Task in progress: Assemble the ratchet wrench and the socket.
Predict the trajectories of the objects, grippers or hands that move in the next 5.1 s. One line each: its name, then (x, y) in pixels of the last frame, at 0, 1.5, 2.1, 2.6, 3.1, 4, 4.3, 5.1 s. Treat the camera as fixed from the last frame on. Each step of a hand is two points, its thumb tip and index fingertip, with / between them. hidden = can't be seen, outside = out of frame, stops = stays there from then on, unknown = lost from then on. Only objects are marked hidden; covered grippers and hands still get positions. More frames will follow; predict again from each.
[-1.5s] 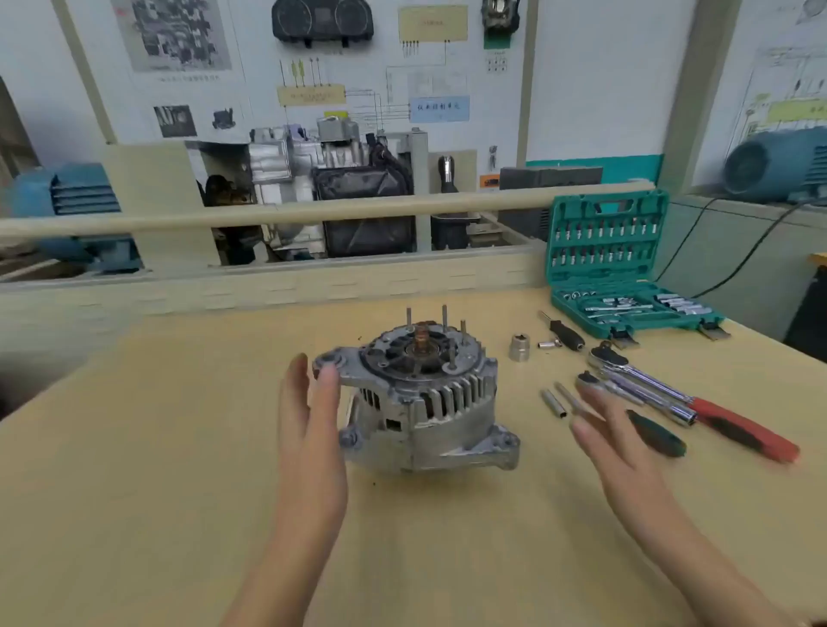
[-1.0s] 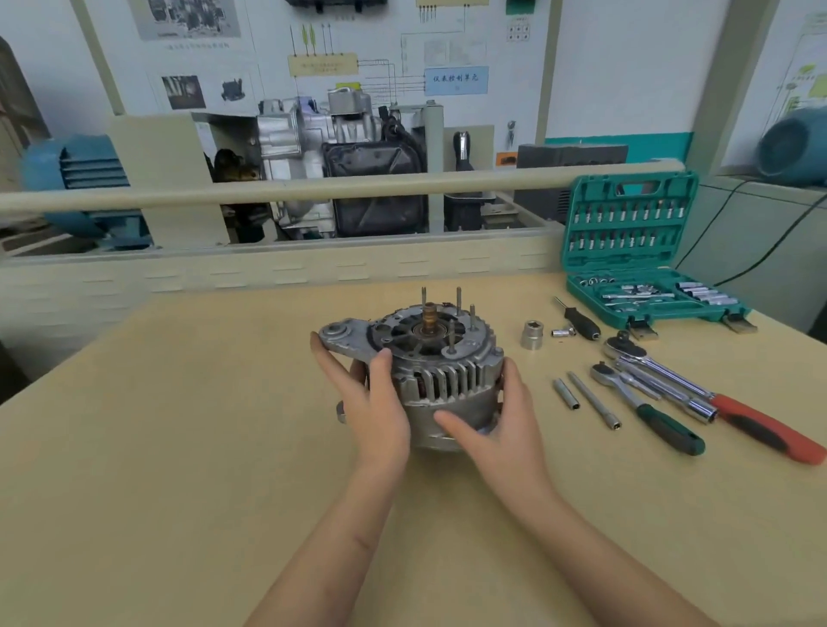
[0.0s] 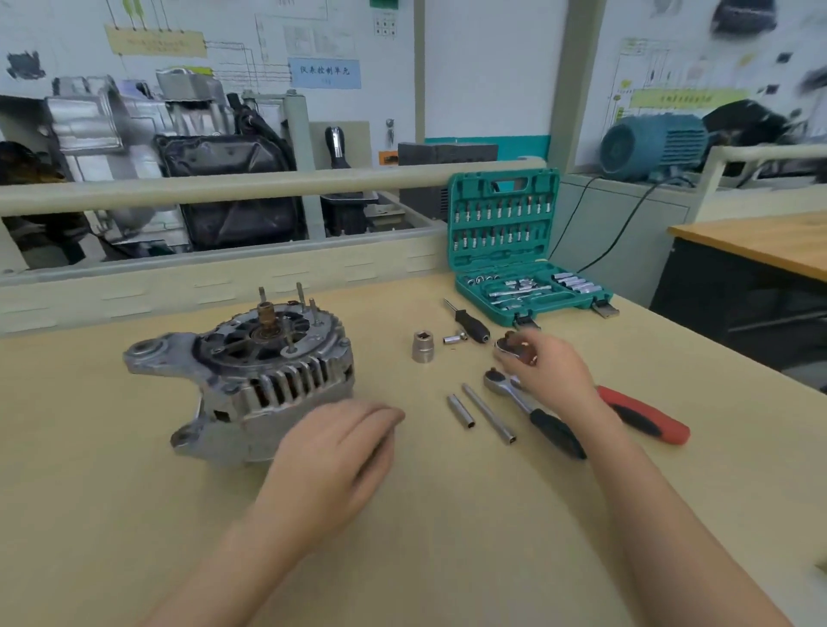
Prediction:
green-handled ratchet wrench: (534, 412) (574, 387) (566, 388) (562, 389) (516, 403) (503, 416) (520, 415) (521, 415)
short chrome extension bar: (530, 389) (530, 389) (530, 389) (484, 369) (435, 348) (460, 347) (487, 343) (498, 342)
left hand: (393, 428)/(399, 414) (461, 401)/(445, 397) (498, 381)/(508, 369) (531, 385)/(532, 372) (425, 334)/(434, 334) (450, 335)/(440, 345) (449, 341)/(452, 355) (477, 404)/(463, 395)
right hand: (499, 352)/(503, 340) (578, 318)/(558, 327) (576, 327)/(558, 331) (571, 330)/(554, 334) (503, 336)/(485, 341) (485, 346)/(476, 356) (515, 327)/(487, 335) (517, 332)/(507, 344)

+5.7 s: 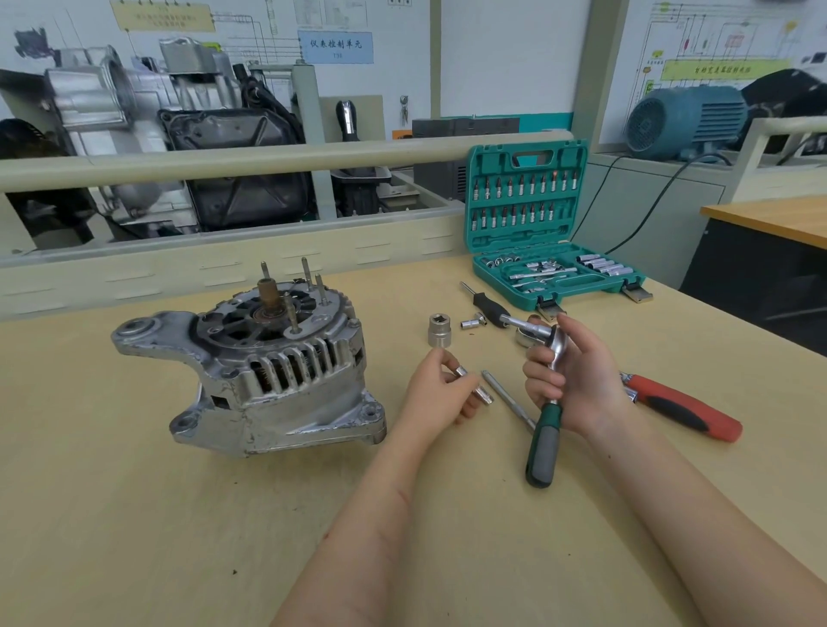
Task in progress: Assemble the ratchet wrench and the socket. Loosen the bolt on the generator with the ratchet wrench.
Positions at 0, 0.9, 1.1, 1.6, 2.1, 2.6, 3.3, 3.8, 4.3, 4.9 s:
green-handled ratchet wrench: (550, 405) (549, 407) (549, 407) (547, 407) (547, 407) (546, 408) (544, 406) (542, 407) (542, 408) (387, 264)
slim deep chrome socket: (473, 385) (409, 224) (331, 223) (337, 285) (352, 290) (351, 292) (321, 314) (252, 338) (249, 340) (241, 332)
short chrome extension bar: (525, 326) (521, 326) (521, 328) (520, 330) (518, 330) (517, 331) (511, 330) (507, 332) (508, 334) (263, 245)
left hand: (469, 379)/(459, 371) (400, 216)/(419, 231) (327, 181)/(349, 189) (360, 275)/(350, 267) (372, 277)/(363, 260) (364, 278)/(368, 255) (343, 295)/(342, 267) (288, 324)/(291, 279) (292, 334)/(300, 289) (293, 334)/(267, 340)
right hand: (548, 314)/(545, 337) (554, 312)/(537, 337) (557, 311)/(536, 337) (555, 312)/(532, 337) (555, 313)/(534, 338) (553, 314)/(533, 338) (547, 310)/(522, 330) (544, 312)/(524, 335) (544, 313)/(522, 335) (275, 185)/(310, 228)

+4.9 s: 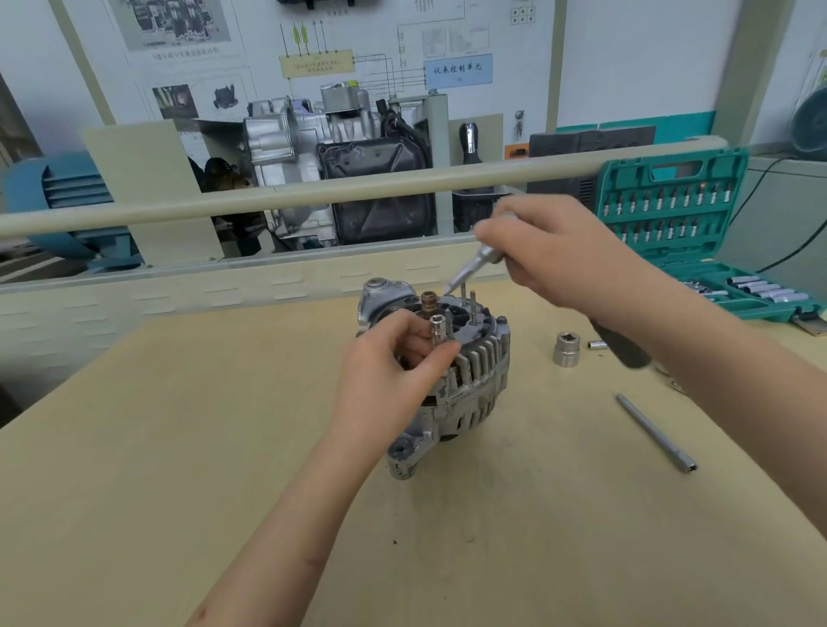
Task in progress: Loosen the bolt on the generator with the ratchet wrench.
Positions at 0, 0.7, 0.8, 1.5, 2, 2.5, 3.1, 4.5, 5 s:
green-handled ratchet wrench: (569, 287) (506, 218) (502, 220) (489, 232) (490, 228) (523, 227) (525, 222) (482, 225) (385, 217)
slim deep chrome socket: (439, 339) (443, 336) (444, 337) (426, 350) (431, 344) (444, 346) (454, 345) (412, 350) (375, 347)
short chrome extension bar: (469, 269) (440, 297) (440, 297) (431, 303) (438, 296) (445, 294) (454, 299) (409, 306) (358, 313)
left hand: (460, 343)/(443, 346) (460, 337)/(446, 347) (459, 335)/(448, 347) (467, 367)/(422, 305) (463, 368)/(428, 323) (465, 368)/(442, 332) (472, 371)/(448, 333) (443, 404)/(388, 312) (414, 403)/(393, 321)
right hand: (473, 218)/(498, 254) (410, 267)/(443, 256) (416, 271)/(445, 253) (407, 273)/(443, 264) (416, 268)/(432, 253) (411, 268)/(432, 256) (432, 264)/(438, 258) (380, 285)/(384, 278) (315, 277)/(330, 275)

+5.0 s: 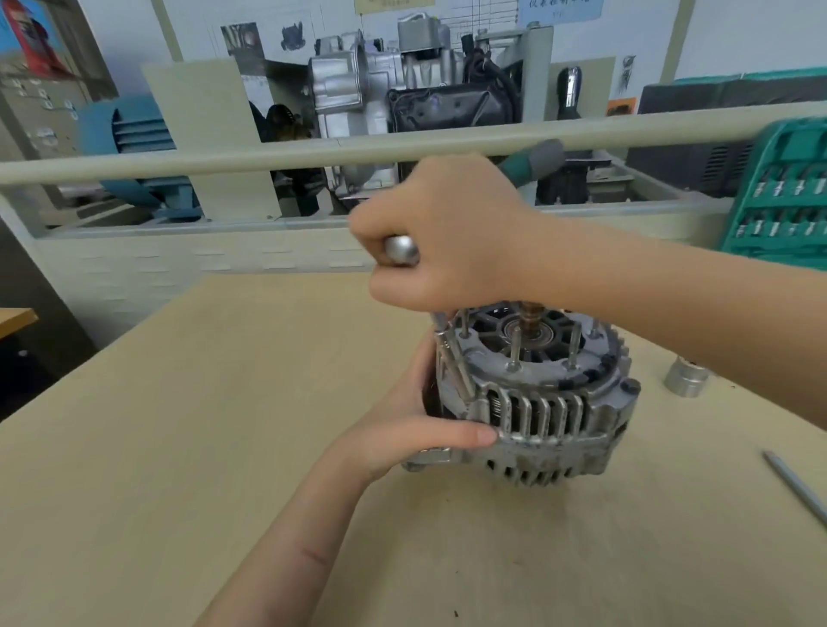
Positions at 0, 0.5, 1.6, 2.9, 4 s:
silver generator (alternator): (527, 388) (537, 393) (546, 413) (519, 395) (519, 395)
green-handled ratchet wrench: (491, 187) (664, 213) (680, 216) (557, 212) (558, 215)
slim deep chrome socket: (456, 366) (528, 389) (518, 371) (451, 357) (469, 374)
short chrome extension bar: (437, 318) (527, 328) (516, 309) (456, 293) (472, 310)
left hand: (498, 441)/(475, 324) (567, 451)/(464, 316) (557, 375)/(525, 327) (475, 336)/(469, 331) (505, 345)/(504, 343)
right hand: (386, 265)/(404, 263) (481, 254)/(523, 268) (442, 236)/(501, 248) (444, 261)/(405, 239) (449, 284)/(492, 251)

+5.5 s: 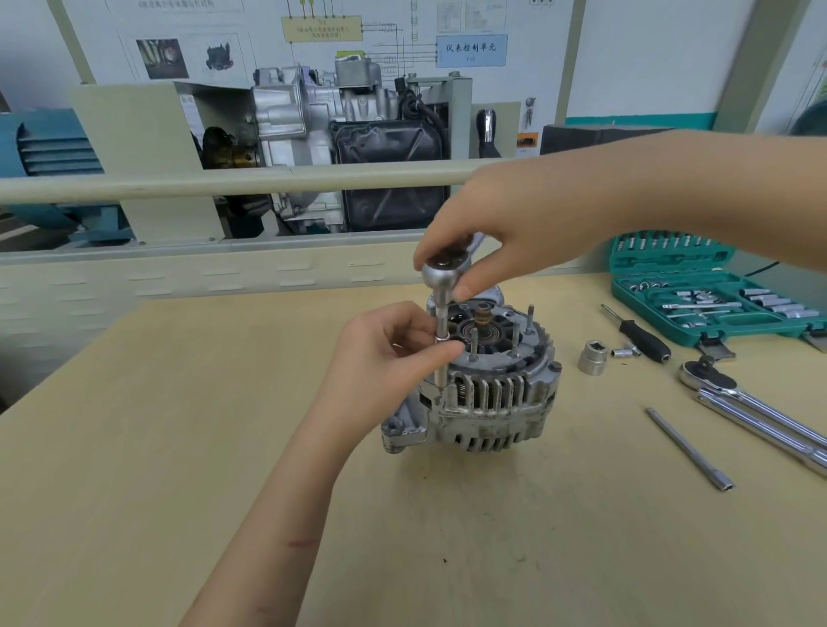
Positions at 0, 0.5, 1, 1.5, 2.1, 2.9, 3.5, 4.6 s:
green-handled ratchet wrench: (481, 242) (489, 241) (469, 241) (499, 243) (500, 245) (491, 226) (547, 264) (570, 258)
slim deep chrome socket: (441, 362) (438, 360) (439, 361) (453, 363) (446, 362) (439, 359) (434, 357) (465, 366)
short chrome extension bar: (442, 314) (441, 311) (438, 312) (454, 312) (447, 313) (402, 282) (440, 301) (470, 312)
left hand: (463, 343)/(449, 344) (463, 341)/(450, 340) (461, 342)/(441, 344) (466, 346)/(461, 336) (475, 339)/(442, 348) (419, 334)/(422, 337) (443, 331)/(439, 318) (481, 359)/(464, 348)
right hand: (429, 297)/(416, 277) (435, 298)/(426, 278) (426, 295)/(407, 273) (436, 296)/(441, 272) (409, 294)/(460, 263) (399, 295)/(389, 289) (454, 243)/(421, 253) (499, 259)/(458, 252)

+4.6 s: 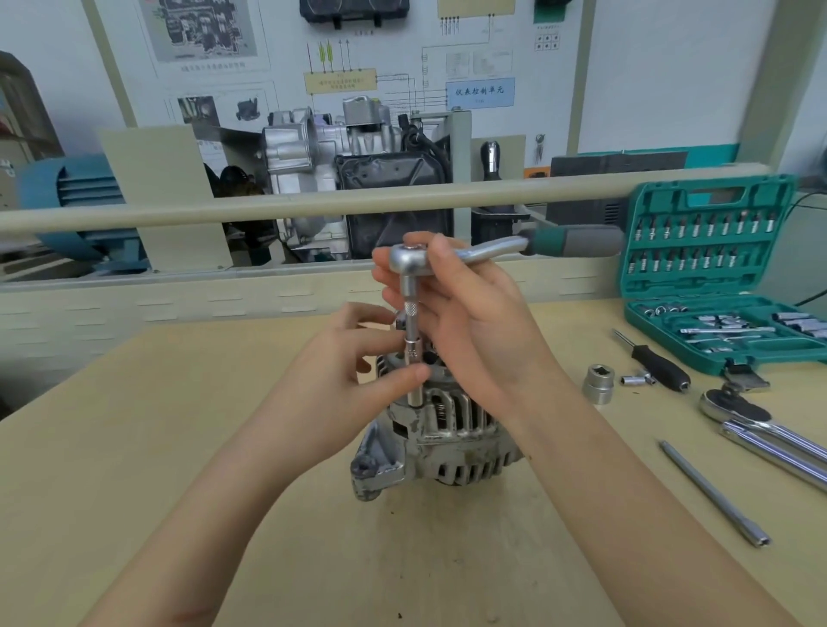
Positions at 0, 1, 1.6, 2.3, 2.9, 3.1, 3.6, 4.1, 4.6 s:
green-handled ratchet wrench: (519, 244) (482, 239) (480, 242) (575, 264) (489, 235) (524, 237) (569, 261) (567, 255) (514, 232)
slim deep chrome socket: (413, 374) (423, 377) (423, 377) (426, 377) (432, 376) (427, 375) (423, 372) (429, 375) (427, 378)
short chrome extension bar: (411, 308) (413, 312) (427, 311) (428, 313) (435, 308) (432, 309) (430, 306) (431, 309) (423, 311)
left hand: (436, 367)/(426, 359) (437, 367)/(437, 368) (441, 360)/(432, 375) (452, 364)/(433, 366) (450, 364)/(451, 372) (452, 363)/(436, 376) (449, 360)/(425, 375) (455, 357)/(435, 367) (447, 359)/(444, 364)
right hand: (436, 245)/(399, 243) (430, 233)/(393, 255) (451, 235)/(406, 244) (428, 253)/(432, 246) (466, 227)/(396, 254) (453, 235)/(411, 246) (439, 241)/(411, 249) (443, 240)/(417, 248) (441, 239)/(385, 251)

